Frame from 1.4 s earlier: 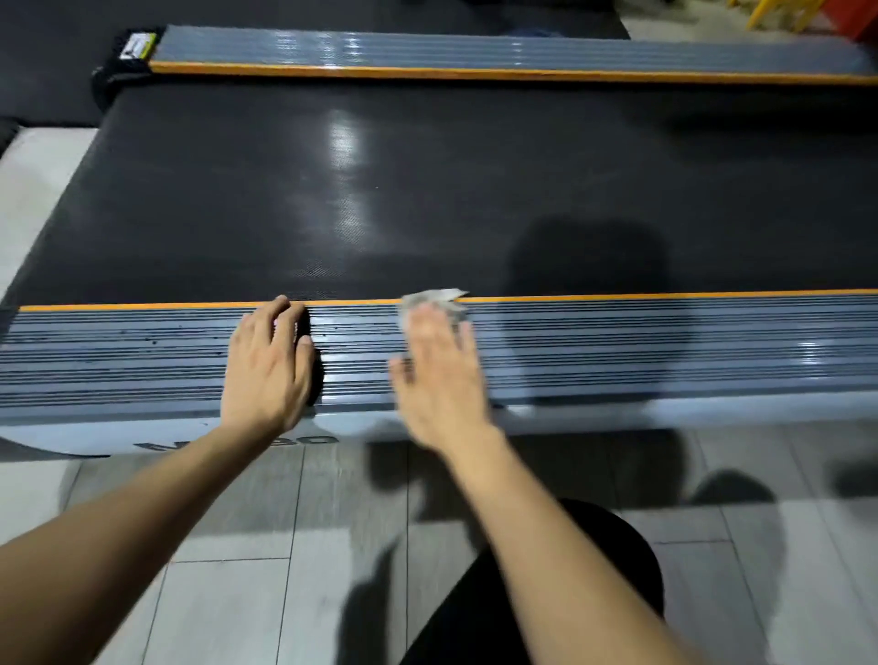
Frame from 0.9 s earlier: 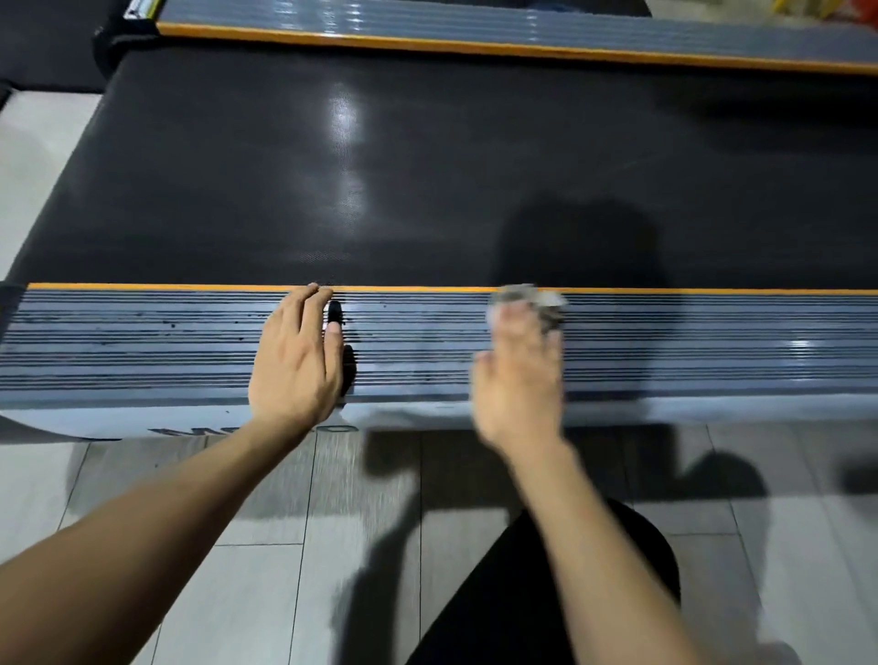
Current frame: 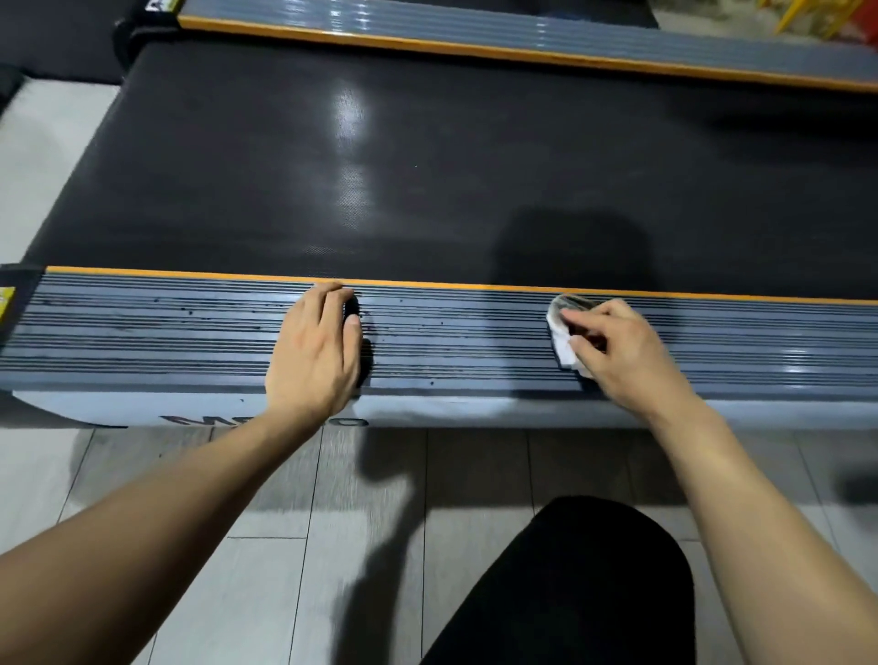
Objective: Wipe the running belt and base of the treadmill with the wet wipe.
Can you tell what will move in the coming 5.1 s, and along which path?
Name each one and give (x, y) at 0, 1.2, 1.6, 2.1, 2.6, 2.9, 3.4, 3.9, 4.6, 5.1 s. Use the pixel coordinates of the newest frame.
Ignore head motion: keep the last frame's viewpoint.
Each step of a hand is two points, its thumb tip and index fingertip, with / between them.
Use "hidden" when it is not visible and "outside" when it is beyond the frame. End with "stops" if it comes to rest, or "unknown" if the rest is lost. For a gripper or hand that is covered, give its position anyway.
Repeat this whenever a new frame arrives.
crumpled white wet wipe: (567, 329) (531, 327) (455, 327) (262, 352) (134, 390) (337, 287) (266, 285) (103, 308) (71, 265) (37, 345)
left hand: (350, 312)/(347, 301) (280, 360)/(268, 334) (261, 355)/(264, 331) (188, 407)/(166, 372) (118, 456)/(80, 402) (116, 450)/(85, 390) (94, 445)/(40, 380) (164, 454)/(155, 405) (206, 447)/(174, 380) (143, 450)/(134, 401)
right hand: (575, 334)/(565, 314) (542, 345)/(530, 342) (471, 341)/(473, 350) (293, 371)/(274, 361) (156, 414)/(131, 403) (346, 319)/(340, 296) (291, 323)/(264, 289) (136, 339)/(106, 333) (107, 274)/(83, 276) (88, 338)/(55, 347)

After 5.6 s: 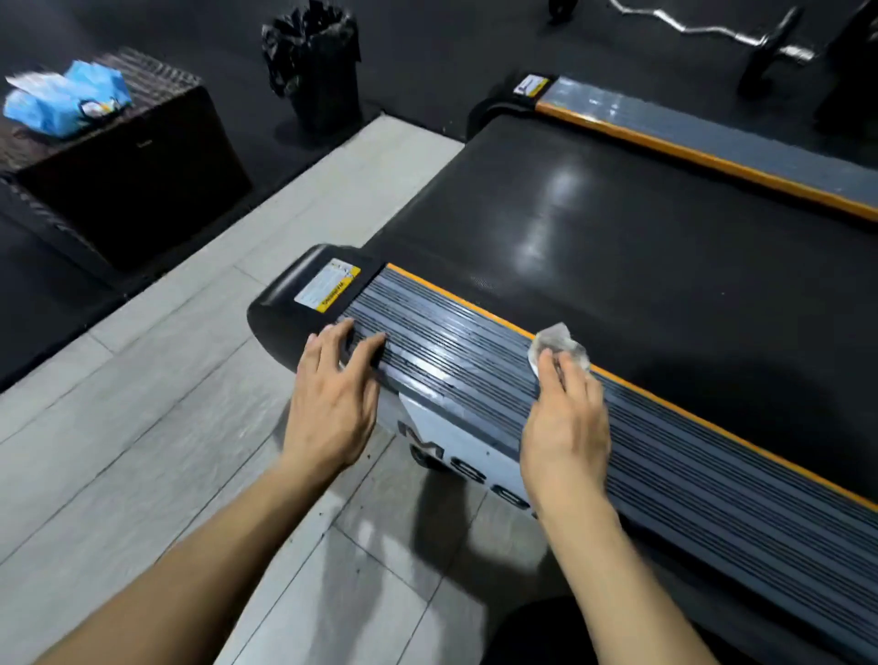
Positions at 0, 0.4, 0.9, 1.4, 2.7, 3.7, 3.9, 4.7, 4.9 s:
crumpled white wet wipe: (556, 350) (368, 296) (380, 287) (569, 359) outside (494, 321) (390, 291) (349, 295) (413, 337)
left hand: (370, 372)/(374, 339) (321, 368)/(330, 321) (319, 358)/(334, 330) (369, 387)/(398, 350) (523, 481)/(544, 434) (381, 414)/(374, 366) (345, 400)/(352, 351) (287, 380)/(295, 325) (341, 382)/(353, 337)
right hand: (546, 409)/(554, 357) (389, 337)/(377, 297) (380, 325)/(383, 288) (532, 393)/(557, 358) outside (473, 379)/(477, 313) (377, 329)/(373, 284) (332, 330)/(327, 289) (404, 388)/(391, 337)

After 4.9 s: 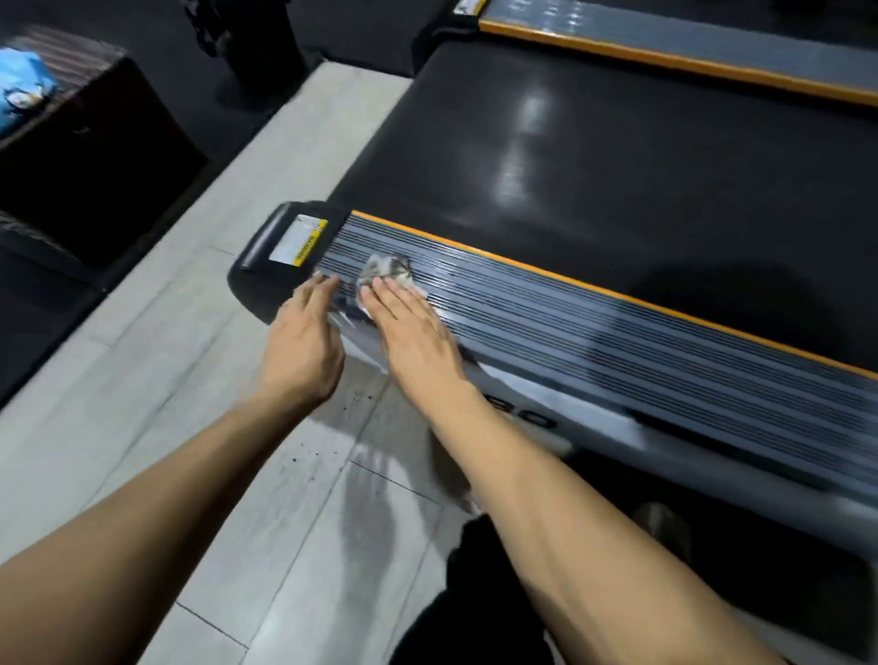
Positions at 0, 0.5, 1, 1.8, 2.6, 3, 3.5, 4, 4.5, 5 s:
crumpled white wet wipe: (388, 276) (808, 422) outside outside outside outside outside outside outside outside
left hand: (328, 324)/(332, 284) (615, 449)/(638, 406) outside outside outside outside outside outside outside outside
right hand: (388, 323)/(367, 279) (782, 481)/(780, 426) outside outside outside outside outside outside outside outside

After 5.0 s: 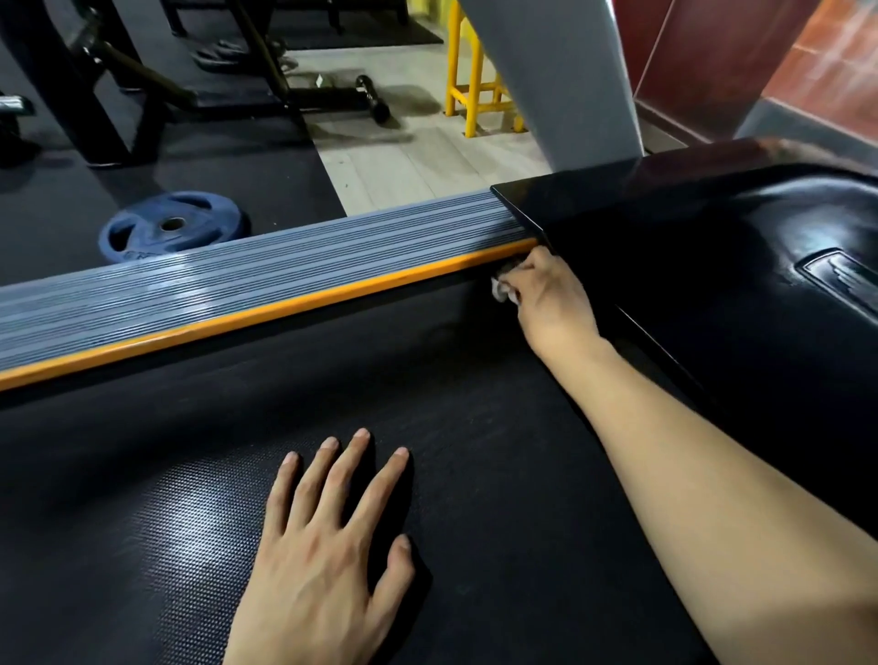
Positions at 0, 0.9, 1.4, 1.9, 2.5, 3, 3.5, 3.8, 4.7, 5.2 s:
crumpled white wet wipe: (505, 287) (494, 280) (522, 303) (551, 331) (624, 361) (653, 410) (665, 484) (721, 538) outside outside
left hand: (400, 549)/(400, 458) (397, 546)/(397, 457) (399, 538)/(396, 457) (400, 536)/(397, 455) (402, 539)/(398, 457) (406, 540)/(398, 457) (405, 541)/(397, 458) (404, 546)/(398, 460) outside outside
right hand: (513, 285)/(511, 281) (501, 292)/(503, 305) (531, 316)/(526, 322) (558, 350)/(545, 347) (653, 381)/(634, 377) (668, 433)/(647, 429) (667, 521)/(635, 505) (699, 565)/(672, 534) outside outside

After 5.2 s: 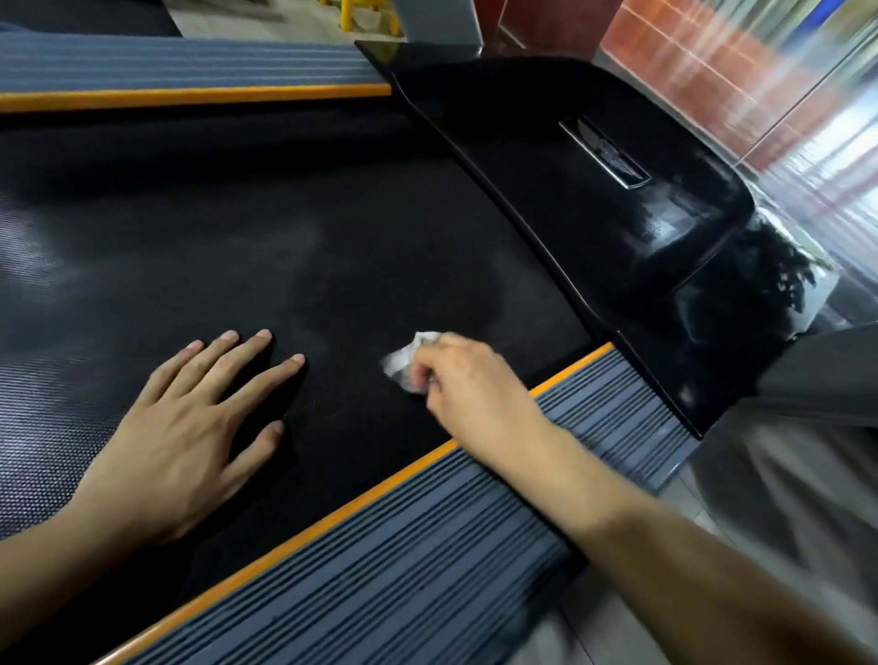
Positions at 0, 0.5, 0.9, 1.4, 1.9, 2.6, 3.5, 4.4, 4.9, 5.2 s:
crumpled white wet wipe: (410, 361) (410, 357) (304, 292) (272, 177) (150, 123) outside (31, 251) (233, 257) (213, 305) (308, 301)
left hand: (278, 424)/(295, 360) (273, 424)/(283, 360) (41, 386)/(48, 326) (35, 370)/(30, 300) (39, 370)/(23, 296) (29, 371)/(14, 294) (24, 384)/(10, 341) outside outside outside
right hand: (441, 382)/(419, 384) (415, 407)/(399, 402) (332, 322)/(308, 318) (290, 186)/(281, 172) (156, 123)/(172, 128) (12, 202)/(27, 216) (84, 267)/(73, 273) (240, 277)/(245, 283) (197, 319)/(219, 339) (300, 317)/(321, 323)

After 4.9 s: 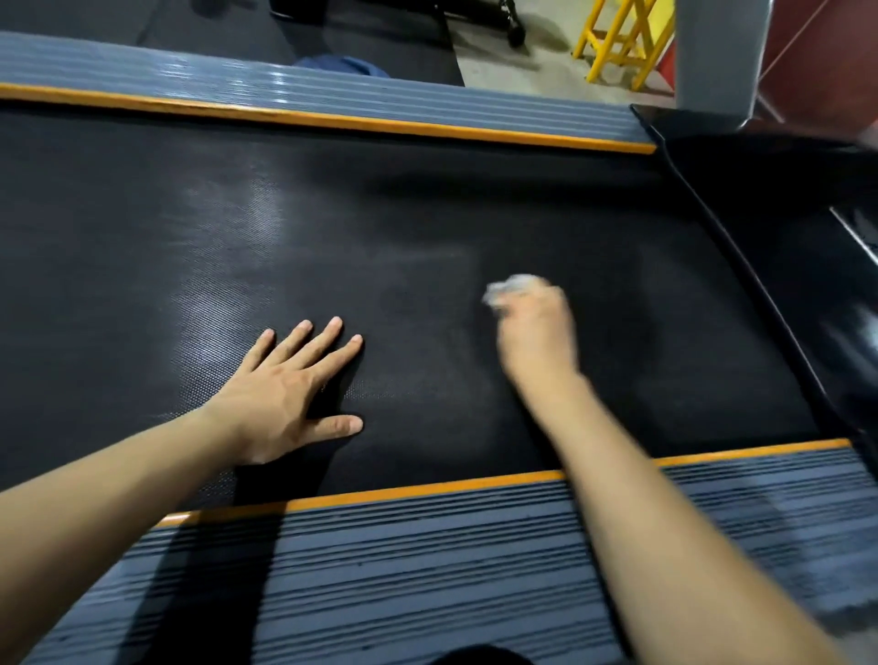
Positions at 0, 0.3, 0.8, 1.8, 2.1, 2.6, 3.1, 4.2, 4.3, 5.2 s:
crumpled white wet wipe: (508, 291) (563, 307) (588, 351) (535, 418) (474, 426) (368, 278) (362, 140) (361, 157) (287, 145) (325, 185)
left hand: (360, 424)/(360, 332) (356, 425)/(355, 334) (355, 438)/(346, 350) (341, 431)/(343, 350) (345, 433)/(345, 348) (240, 342)/(243, 306) (193, 282)/(194, 237) (187, 278)/(184, 227) (188, 276)/(187, 226) (116, 312)/(144, 268)
right hand: (499, 298)/(497, 315) (555, 318)/(564, 328) (584, 353)/(593, 366) (526, 416)/(549, 418) (479, 421)/(486, 425) (376, 281)/(375, 293) (374, 135)/(374, 140) (362, 164)/(369, 173) (283, 156)/(294, 165) (329, 194)/(339, 201)

